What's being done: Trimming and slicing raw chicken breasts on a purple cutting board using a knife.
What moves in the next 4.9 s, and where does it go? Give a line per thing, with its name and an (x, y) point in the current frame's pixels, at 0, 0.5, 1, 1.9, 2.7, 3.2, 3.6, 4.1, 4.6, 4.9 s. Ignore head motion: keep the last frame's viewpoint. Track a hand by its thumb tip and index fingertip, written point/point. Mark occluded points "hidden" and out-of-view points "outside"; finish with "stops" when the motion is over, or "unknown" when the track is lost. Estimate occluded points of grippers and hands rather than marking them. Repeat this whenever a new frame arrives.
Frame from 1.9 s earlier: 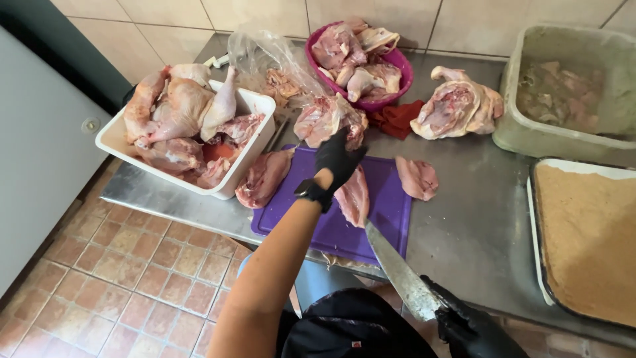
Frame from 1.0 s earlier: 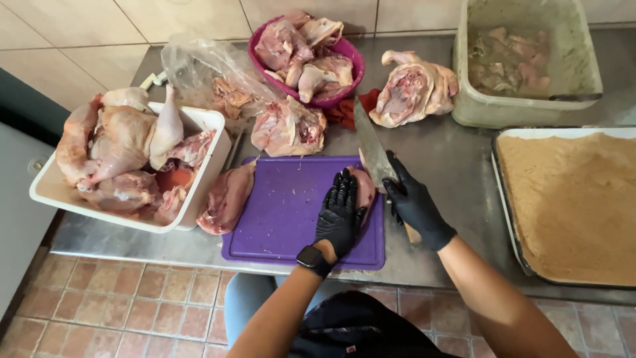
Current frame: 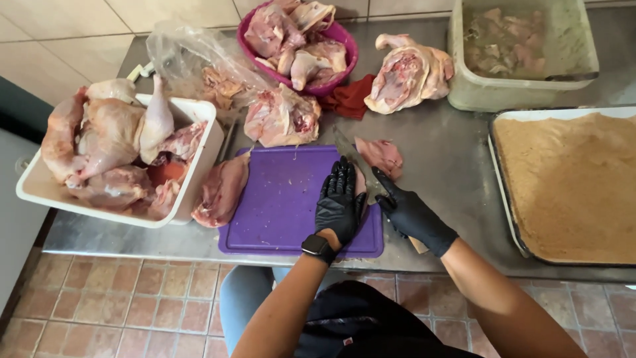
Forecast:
large kitchen knife with wooden handle: (367, 180) (370, 209) (365, 242) (385, 303) (370, 158) (367, 167) (368, 190) (373, 223) (381, 249) (390, 282)
thin raw chicken slice: hidden hidden hidden (296, 208) (277, 192) stops
left hand: (366, 195)/(352, 168) (363, 195)/(350, 168) (361, 195)/(346, 168) (290, 176)/(291, 178) (354, 194)/(340, 166) (364, 187)/(346, 161) (361, 187)/(347, 163) (359, 187)/(346, 163) (371, 193)/(344, 163) (368, 188)/(344, 161)
right hand: (377, 204)/(374, 174) (380, 227)/(374, 195) (380, 269)/(371, 229) (412, 321)/(395, 284) (377, 178)/(379, 149) (375, 185)/(373, 155) (381, 210)/(375, 179) (388, 244)/(376, 208) (401, 272)/(387, 243) (409, 302)/(396, 266)

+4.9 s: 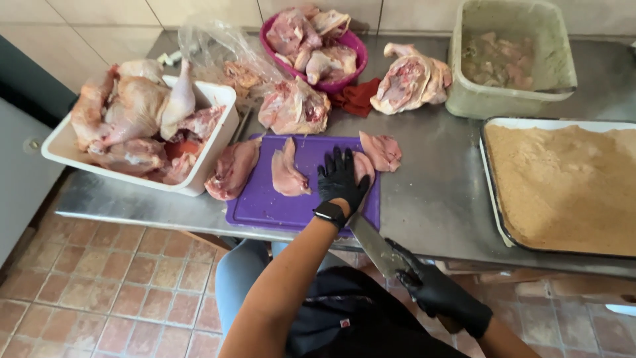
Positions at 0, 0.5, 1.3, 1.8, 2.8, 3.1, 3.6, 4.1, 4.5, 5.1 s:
large kitchen knife with wooden handle: (383, 254) (404, 236) (364, 230) (378, 270) (346, 229) (372, 261) (390, 178) (375, 152) (377, 172) (375, 191)
raw chicken breast: (363, 174) (353, 186) (359, 183) stops
thin raw chicken slice: hidden hidden hidden hidden (307, 197) (285, 172) stops
left hand: (367, 177)/(346, 150) (329, 169)/(326, 156) (363, 183)/(348, 152) (355, 175)/(346, 154) (301, 178)/(291, 163) (282, 142)/(283, 123) (330, 198)/(333, 182) (368, 181)/(354, 156) stops
right hand: (399, 271)/(389, 241) (420, 252)/(409, 220) (377, 247)/(371, 219) (389, 292)/(384, 255) (356, 260)/(352, 219) (390, 284)/(379, 246) (402, 201)/(401, 173) (382, 173)/(384, 148) (389, 194)/(390, 168) (385, 207)/(381, 180)

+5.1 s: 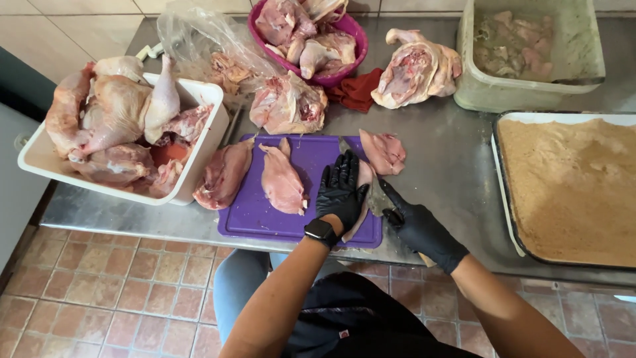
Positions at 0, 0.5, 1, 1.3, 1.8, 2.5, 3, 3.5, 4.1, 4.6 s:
large kitchen knife with wooden handle: (377, 198) (384, 229) (422, 288) (389, 225) (375, 229) (403, 204) (381, 160) (387, 188) (377, 183) (388, 218)
thin raw chicken slice: hidden hidden (347, 212) (338, 205) (335, 208) (277, 177) stops
left hand: (368, 187)/(355, 160) (370, 191)/(356, 160) (343, 170)/(337, 166) (323, 181)/(321, 177) (319, 186)/(319, 176) (291, 209)/(298, 208) (371, 182)/(351, 158) stops
right hand: (388, 216)/(383, 186) (405, 257)/(391, 221) (448, 309)/(430, 273) (409, 254)/(398, 215) (394, 261)/(382, 225) (422, 238)/(417, 202) (392, 183)/(392, 160) (399, 211)/(398, 183) (393, 205)/(388, 177) (407, 240)/(397, 211)

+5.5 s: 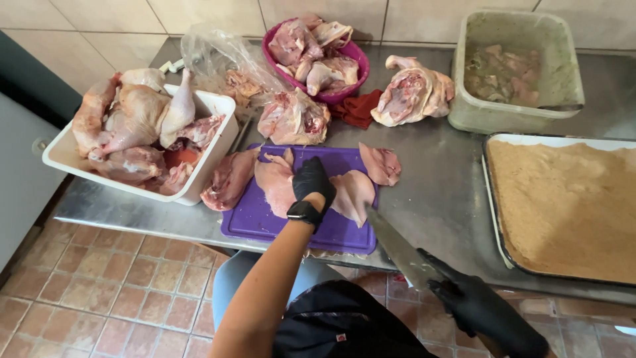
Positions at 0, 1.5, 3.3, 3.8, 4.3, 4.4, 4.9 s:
large kitchen knife with wooden handle: (408, 259) (456, 204) (382, 203) (370, 194) (334, 202) (341, 215) (338, 211)
raw chicken breast: (351, 195) (362, 190) (433, 182) stops
raw chicken breast: (230, 180) (230, 180) (337, 191) (329, 190) (338, 188) stops
left hand: (338, 177)/(319, 164) (373, 174)/(358, 172) (331, 200)/(311, 181) (296, 180)/(302, 166) (323, 212)/(323, 202) (321, 212)/(321, 203) (308, 212)/(308, 202)
right hand: (430, 282)/(418, 247) (460, 236)/(469, 207) (395, 231)/(394, 199) (384, 224)/(380, 191) (358, 238)/(355, 214) (372, 255)/(363, 234) (363, 248)/(372, 240)

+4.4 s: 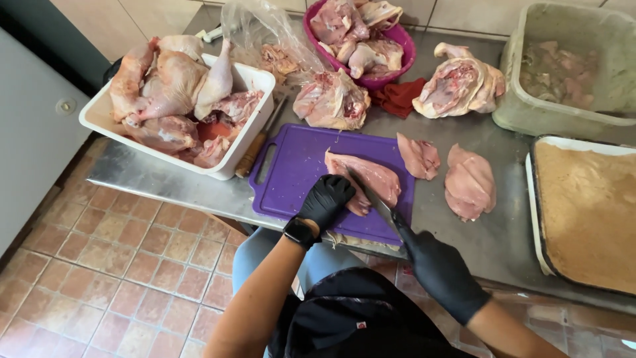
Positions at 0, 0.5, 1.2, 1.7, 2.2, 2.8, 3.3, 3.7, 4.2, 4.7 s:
large kitchen knife with wooden handle: (381, 207) (381, 203) (378, 208) (450, 268) (453, 206) (405, 146) (399, 157) (396, 176) (395, 212) (391, 248)
raw chicken breast: (368, 179) (368, 179) (368, 179) (368, 179) (389, 165) (389, 170) (394, 179) stops
small raw chicken tenderloin: hidden (344, 196) (342, 199) (425, 140) (429, 149) stops
left hand: (352, 201)/(352, 192) (338, 200)/(339, 190) (331, 202)/(336, 196) (398, 140)/(429, 110) (399, 174)/(386, 154) (411, 205)/(387, 162) (413, 210)/(385, 160) (411, 210)/(383, 161) (409, 210)/(382, 163) (405, 198)/(383, 159)
right hand: (410, 251)/(402, 228) (406, 243)/(415, 236) (410, 256)/(392, 212) (478, 301)/(465, 263) (469, 247)/(469, 206) (407, 163)/(413, 140) (403, 178)/(407, 153) (409, 202)/(404, 171) (411, 236)/(403, 205) (415, 272)/(404, 241)

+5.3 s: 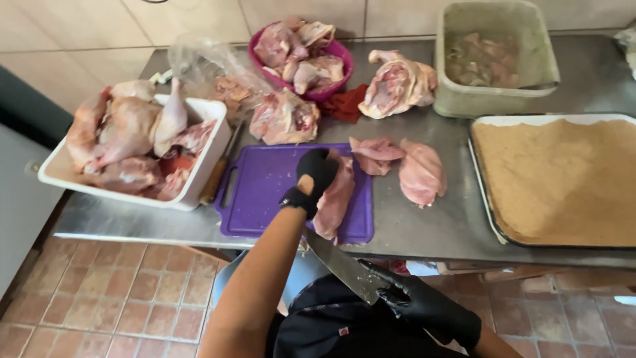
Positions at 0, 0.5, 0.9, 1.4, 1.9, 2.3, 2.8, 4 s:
large kitchen knife with wooden handle: (353, 274) (383, 262) (366, 158) (360, 177) (352, 165) (352, 185) (357, 210) (367, 241)
raw chicken breast: (334, 204) (334, 204) (334, 204) (334, 204) (334, 204) (334, 204) (334, 204) (322, 196)
left hand: (347, 153)/(347, 145) (422, 195)/(446, 194) (346, 182)/(337, 159) (348, 187)/(340, 163) (351, 180)/(344, 156) (349, 179)/(345, 156) (350, 179)/(347, 158) (299, 168)/(299, 169)
right hand: (380, 297)/(365, 265) (412, 309)/(404, 276) (373, 183)/(377, 159) (367, 199)/(368, 173) (356, 178)/(357, 154) (361, 199)/(356, 175) (370, 232)/(360, 202) (393, 268)/(380, 233)

